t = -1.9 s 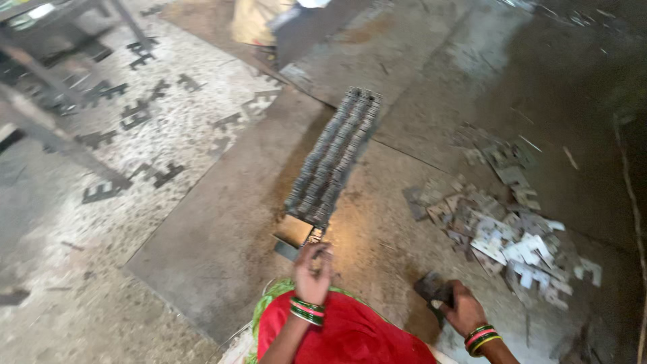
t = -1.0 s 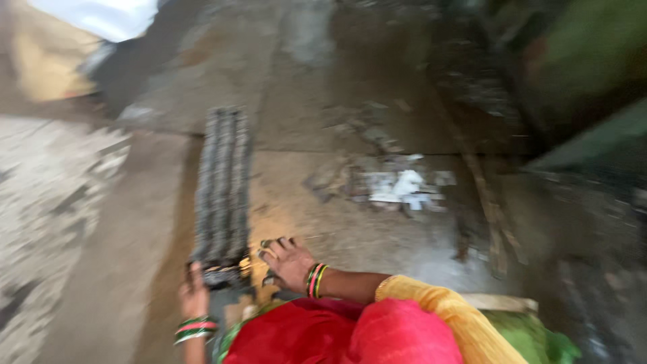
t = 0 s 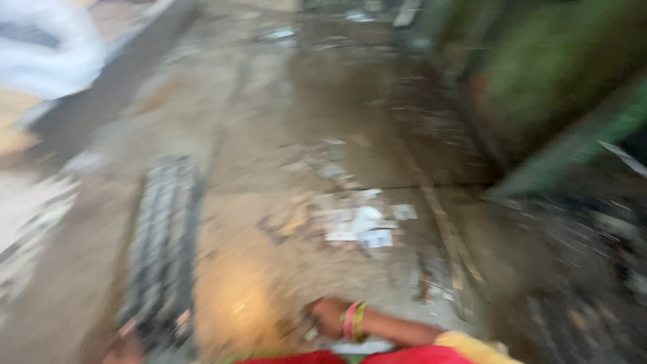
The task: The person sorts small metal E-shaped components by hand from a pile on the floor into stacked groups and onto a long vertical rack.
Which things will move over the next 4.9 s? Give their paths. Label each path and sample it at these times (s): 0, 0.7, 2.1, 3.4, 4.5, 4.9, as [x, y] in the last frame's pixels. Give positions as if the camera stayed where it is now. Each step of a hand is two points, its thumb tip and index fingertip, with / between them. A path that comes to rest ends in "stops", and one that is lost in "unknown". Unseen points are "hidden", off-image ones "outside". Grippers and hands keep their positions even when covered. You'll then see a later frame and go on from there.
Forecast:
bent metal wire: [449, 253] [449, 253] [449, 253] [449, 253] [424, 225] [364, 189]
right hand: [320, 329]/[309, 320] outside/[183, 310] [201, 332]/[208, 296] [168, 272]/[178, 247] [427, 267]/[441, 264] [377, 232]/[393, 227]

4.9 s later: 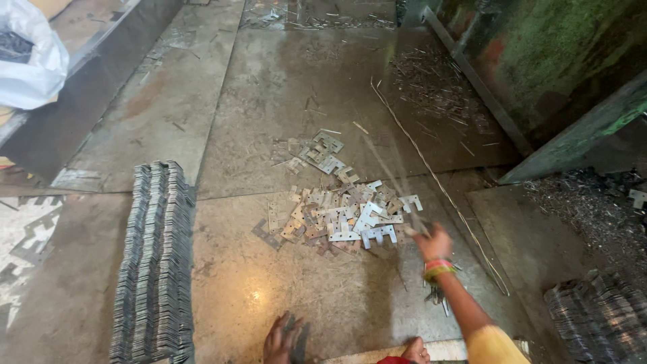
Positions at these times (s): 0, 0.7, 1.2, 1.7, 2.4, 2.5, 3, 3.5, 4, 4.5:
bent metal wire: [394, 182] [365, 245] [320, 200] [372, 278] [363, 278] [356, 276] [408, 265] [402, 303] [426, 304] [454, 305]
left hand: [315, 351]/[304, 322] [306, 345]/[298, 322] [291, 341]/[286, 326] [304, 335]/[300, 321] [303, 337]/[298, 326] [306, 336]/[300, 325] [308, 335]/[303, 323] [316, 334]/[313, 323] [325, 334]/[321, 322] [338, 354]/[333, 326]
right hand: [411, 233]/[429, 226] [376, 277]/[382, 263] [333, 221]/[335, 209] [400, 315]/[401, 297] [400, 312]/[402, 295] [408, 320]/[410, 302] [422, 295]/[427, 279] [415, 358]/[419, 331] [442, 347]/[446, 321] [460, 347]/[469, 320]

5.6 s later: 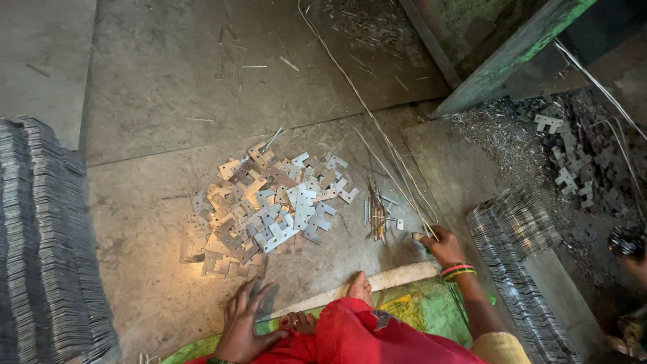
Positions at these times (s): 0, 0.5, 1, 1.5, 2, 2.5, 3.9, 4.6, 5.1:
loose stack of E-shaped plates: hidden hidden hidden [256, 278] [255, 292] [259, 300] [270, 291] [261, 298] [240, 314]
brownish E-shaped plate: hidden hidden hidden hidden hidden hidden [326, 228] [300, 258] [241, 314]
left hand: [286, 338]/[274, 279] [273, 311]/[261, 282] [256, 314]/[247, 296] [255, 286]/[254, 273] [233, 277]/[255, 267] [245, 285]/[258, 276] [257, 287]/[263, 276] [227, 286]/[258, 273] [211, 303]/[231, 289]
right hand: [419, 238]/[424, 230] [369, 228]/[369, 216] [330, 176]/[336, 167] [328, 196]/[323, 187] [303, 209]/[287, 208] [304, 207]/[291, 208] [348, 224]/[331, 223] [318, 257]/[315, 247] [282, 258]/[268, 245]

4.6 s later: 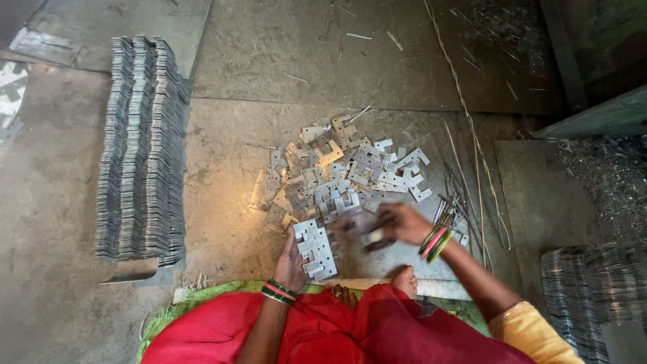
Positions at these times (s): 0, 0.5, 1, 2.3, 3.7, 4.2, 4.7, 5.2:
loose stack of E-shaped plates: [314, 250] [294, 257] [291, 260] [290, 259] [291, 259] [289, 259] [296, 259] [297, 260]
brownish E-shaped plate: [360, 226] [295, 257] hidden hidden hidden hidden hidden hidden
left hand: [290, 228]/[316, 228] [274, 237]/[290, 232] [267, 239]/[283, 234] [264, 240]/[289, 235] [256, 241]/[281, 233] [254, 241]/[291, 236] [260, 236]/[294, 232] [268, 236]/[296, 233]
right hand: [379, 231]/[377, 221] [341, 222]/[332, 206] [347, 220]/[347, 207] [372, 198]/[370, 186] [331, 220]/[327, 211] [328, 208]/[340, 200] [335, 231]/[329, 214] [348, 233]/[347, 226]

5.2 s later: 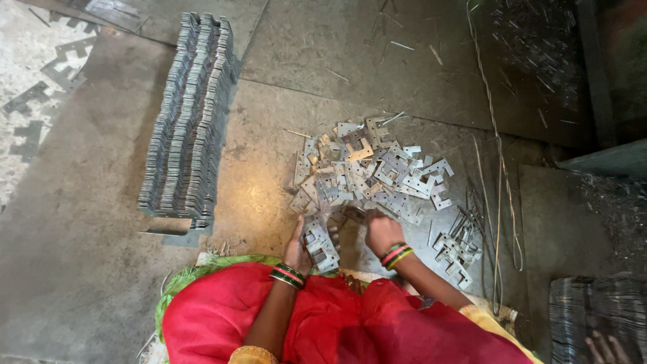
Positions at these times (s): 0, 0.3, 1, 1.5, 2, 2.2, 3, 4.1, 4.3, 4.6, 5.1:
copper-tinted E-shaped plate: hidden hidden hidden hidden [361, 212] [363, 212] [318, 242] hidden hidden hidden hidden
left hand: [297, 218]/[323, 221] [303, 218]/[328, 223] [283, 222]/[316, 223] [278, 223]/[310, 224] [280, 219]/[310, 220] [279, 221]/[313, 222] [304, 228]/[312, 223] [291, 222]/[316, 225] [287, 222]/[318, 228] [295, 221]/[316, 227] [295, 222]/[315, 230]
right hand: [371, 230]/[371, 223] [364, 234]/[363, 215] [340, 219]/[344, 206] [355, 216]/[364, 204] [372, 217]/[384, 205] [361, 218]/[378, 195] [346, 191]/[330, 176] [362, 200]/[347, 192] [364, 200]/[351, 194] [360, 202]/[347, 198] [362, 198]/[346, 194]

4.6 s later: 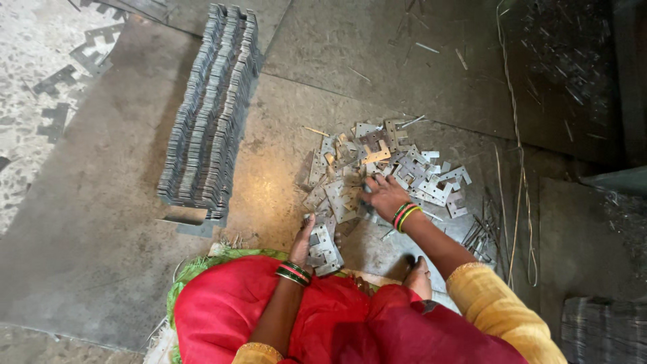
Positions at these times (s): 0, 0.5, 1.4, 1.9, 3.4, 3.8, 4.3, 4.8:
loose stack of E-shaped plates: [323, 248] [323, 248] [319, 240] [299, 234] [305, 234] stops
gray E-shaped plate: hidden hidden hidden hidden hidden [340, 174] [340, 175] [310, 234]
left hand: [310, 214]/[330, 222] [310, 215]/[329, 225] [293, 212]/[317, 214] [278, 210]/[301, 211] [298, 214]/[304, 215] [296, 214]/[303, 214] [298, 214]/[305, 212] [305, 216]/[312, 214]
right hand: [376, 200]/[362, 195] [378, 196]/[361, 191] [355, 212]/[356, 197] [353, 211]/[356, 201] [354, 189]/[349, 180] [359, 190]/[348, 174] [356, 186]/[353, 173] [343, 200]/[347, 180]

